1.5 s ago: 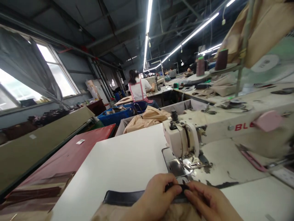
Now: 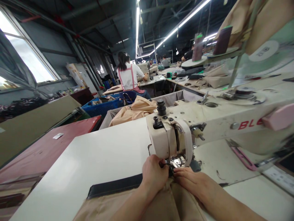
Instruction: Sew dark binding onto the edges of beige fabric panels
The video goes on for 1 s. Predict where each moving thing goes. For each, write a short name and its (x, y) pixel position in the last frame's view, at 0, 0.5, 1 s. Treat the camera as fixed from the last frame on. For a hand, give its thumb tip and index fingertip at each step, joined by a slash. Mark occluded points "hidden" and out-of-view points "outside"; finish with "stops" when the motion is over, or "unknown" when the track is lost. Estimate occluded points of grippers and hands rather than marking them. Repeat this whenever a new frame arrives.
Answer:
beige fabric panel with dark binding: (119, 200) (119, 200) (120, 190)
left hand: (163, 166)/(164, 167) (164, 167)/(165, 166) (159, 159)/(162, 157)

